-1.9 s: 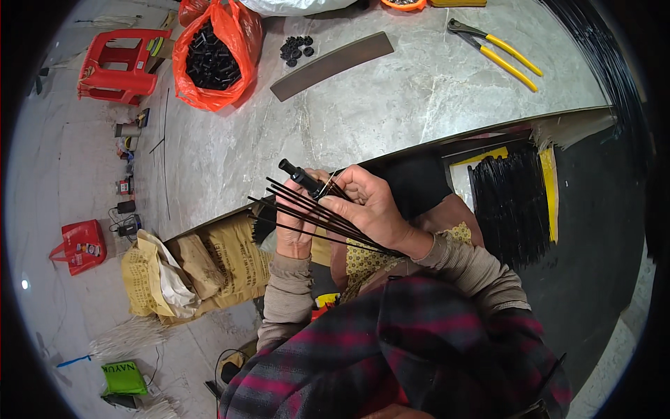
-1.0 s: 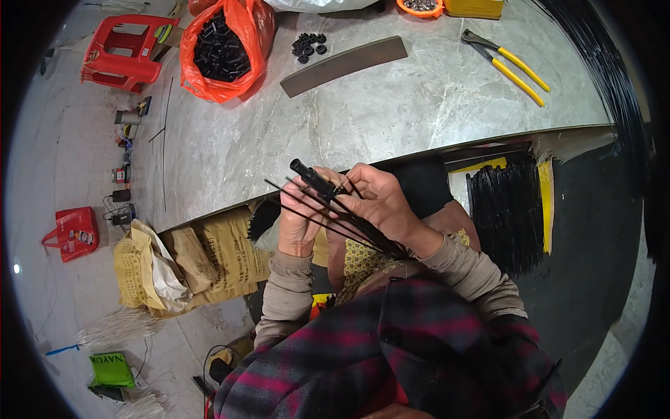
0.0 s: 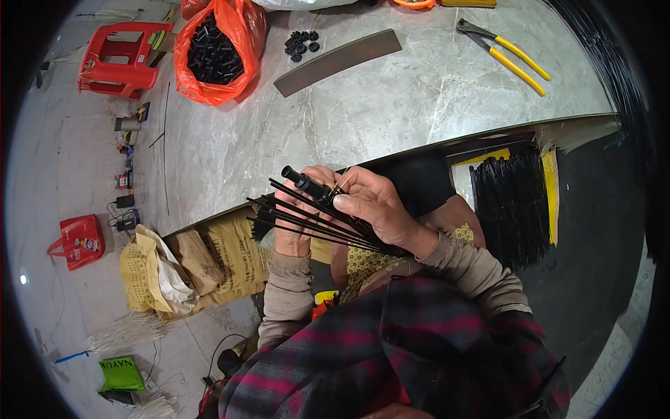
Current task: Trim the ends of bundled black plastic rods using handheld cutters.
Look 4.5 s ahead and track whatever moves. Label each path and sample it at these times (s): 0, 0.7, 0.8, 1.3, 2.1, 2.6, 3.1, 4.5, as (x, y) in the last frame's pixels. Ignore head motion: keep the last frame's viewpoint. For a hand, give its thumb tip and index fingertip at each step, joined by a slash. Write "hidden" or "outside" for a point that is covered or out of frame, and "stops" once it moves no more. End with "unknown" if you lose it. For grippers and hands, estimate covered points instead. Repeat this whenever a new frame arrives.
bundle of black rods with plastic hub: (329, 213) (337, 211) (340, 208) (352, 206) (371, 210) (386, 217) (412, 213) (329, 224)
left hand: (321, 201)/(321, 185) (322, 204)/(323, 184) (324, 198)/(326, 181) (339, 193)/(320, 173) (353, 211)/(351, 200) (362, 220)/(360, 205) (377, 213)/(371, 204) (340, 229)/(330, 217)
right hand: (340, 204)/(338, 198) (344, 196)/(339, 193) (346, 193)/(340, 191) (358, 192)/(337, 176) (380, 195)/(366, 173) (394, 193)/(379, 176) (420, 177)/(406, 182) (346, 224)/(334, 199)

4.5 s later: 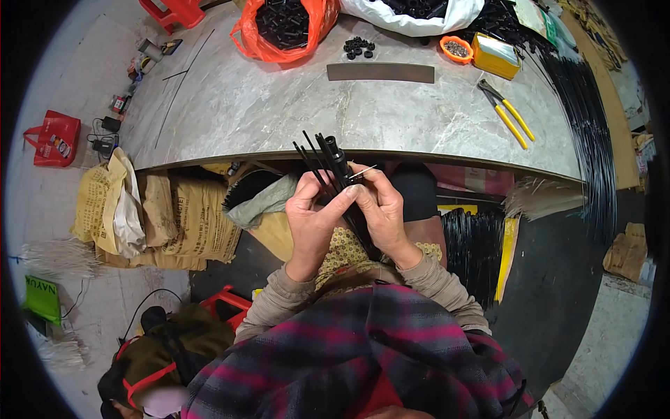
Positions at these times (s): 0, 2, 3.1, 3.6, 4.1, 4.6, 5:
bundle of black rods with plastic hub: (340, 184) (309, 184) stops
left hand: (350, 190)/(343, 178) (315, 186)/(315, 173) (315, 184)/(311, 174) stops
right hand: (356, 187)/(350, 166) (332, 189)/(335, 188) (325, 186)/(325, 184) (325, 184)/(327, 184) (321, 182)/(327, 181) (324, 189)/(327, 185) (321, 190)/(326, 188)

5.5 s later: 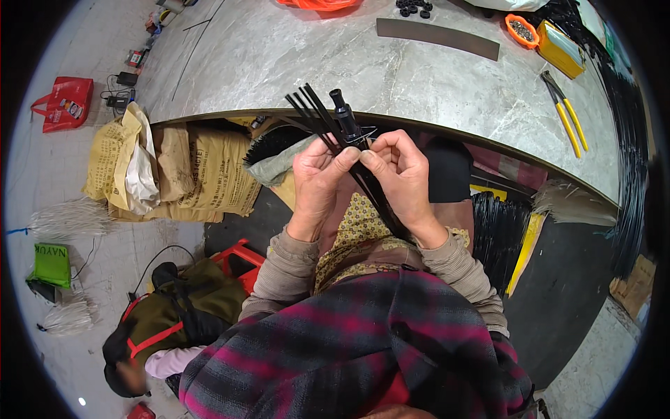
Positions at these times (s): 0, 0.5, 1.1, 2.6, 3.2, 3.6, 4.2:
bundle of black rods with plastic hub: (345, 148) (344, 145) (345, 148) (347, 149) (351, 149) (352, 144) (366, 140)
left hand: (355, 152)/(355, 136) (354, 148)/(357, 134) (354, 150)/(359, 134) (357, 151)/(360, 133) (356, 153)/(360, 138) (356, 156)/(361, 140) (369, 146)/(373, 129)
right hand: (364, 155)/(373, 152) (365, 156)/(370, 152) (365, 154)/(376, 155) (366, 149)/(374, 146) (374, 155)/(373, 140) (376, 155)/(379, 152) (553, 100)/(570, 105)

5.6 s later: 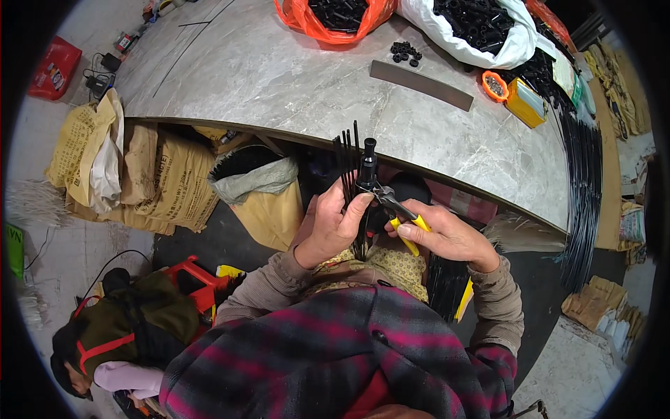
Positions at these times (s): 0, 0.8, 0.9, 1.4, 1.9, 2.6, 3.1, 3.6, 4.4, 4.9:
bundle of black rods with plastic hub: (361, 189) (361, 188) (361, 188) (360, 188) (363, 187) (352, 179) (357, 187) (345, 183) (344, 182) (353, 185)
yellow-handled cutters: (406, 217) (406, 217) (408, 218) (407, 213) (411, 209) (414, 188) (408, 211) (408, 194) (408, 192) (401, 216)
left hand: (368, 196)/(370, 178) (369, 192)/(371, 178) (370, 192)/(371, 178) (369, 192)/(371, 179) (371, 193)/(374, 180) (362, 185)/(362, 172) (366, 195)/(367, 180) (352, 187)/(356, 172) (349, 187)/(355, 174) (356, 190)/(361, 174)
right hand: (401, 230)/(394, 219) (405, 233)/(402, 223) (405, 234)/(405, 225) (406, 230)/(400, 208) (407, 227)/(404, 203) (414, 202)/(412, 166) (401, 248)/(413, 225) (407, 206)/(412, 171) (407, 211)/(412, 173) (390, 240)/(406, 227)

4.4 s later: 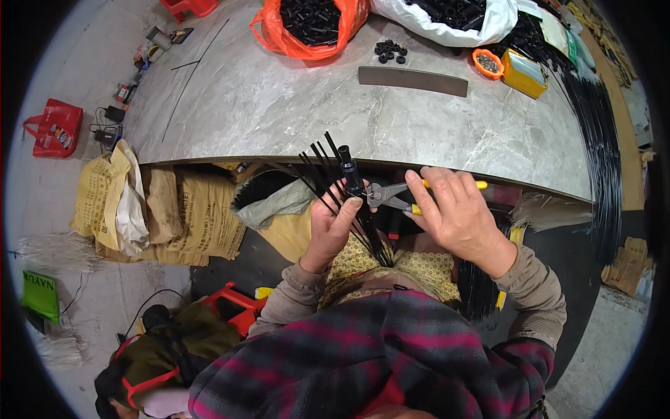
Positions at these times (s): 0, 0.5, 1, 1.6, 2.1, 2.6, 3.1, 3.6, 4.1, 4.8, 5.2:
yellow-handled cutters: (412, 197) (412, 220) (411, 205) (410, 221) (409, 217) (410, 212) (413, 223) (417, 224) (420, 218) (414, 220) (418, 228)
left hand: (358, 199)/(363, 185) (365, 201)/(368, 185) (356, 197)/(362, 183) (363, 199)/(366, 183) (365, 191)/(365, 179) (362, 192)/(359, 176) (369, 199)/(370, 184) (371, 200)/(375, 186) (370, 196)/(374, 184) (368, 193)/(372, 181) (371, 201)/(376, 187)
right hand: (419, 214)/(414, 176) (407, 246)/(421, 230) (417, 220)/(418, 179) (405, 253)/(421, 237) (405, 245)/(411, 216) (413, 234)/(411, 191) (414, 246)/(405, 229) (420, 237)/(410, 221) (419, 230)/(415, 224) (406, 250)/(422, 231) (419, 260)/(418, 252)

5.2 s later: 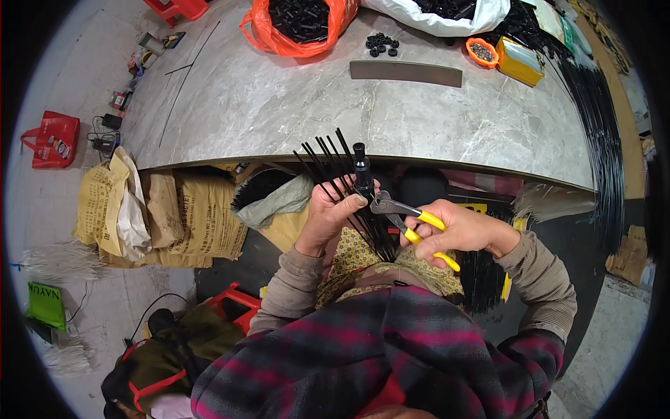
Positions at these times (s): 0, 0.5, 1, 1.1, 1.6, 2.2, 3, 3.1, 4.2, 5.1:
yellow-handled cutters: (414, 223) (407, 207) (415, 212) (417, 214) (417, 217) (422, 216) (415, 199) (415, 200) (413, 208) (417, 210)
right hand: (415, 256)/(415, 247) (408, 235)/(405, 200) (415, 240)/(411, 206) (416, 240)/(413, 209) (417, 241)/(408, 204) (435, 230)/(421, 190) (436, 214)/(418, 174) (435, 214)/(417, 174) (405, 224)/(411, 216) (416, 221)/(408, 219)

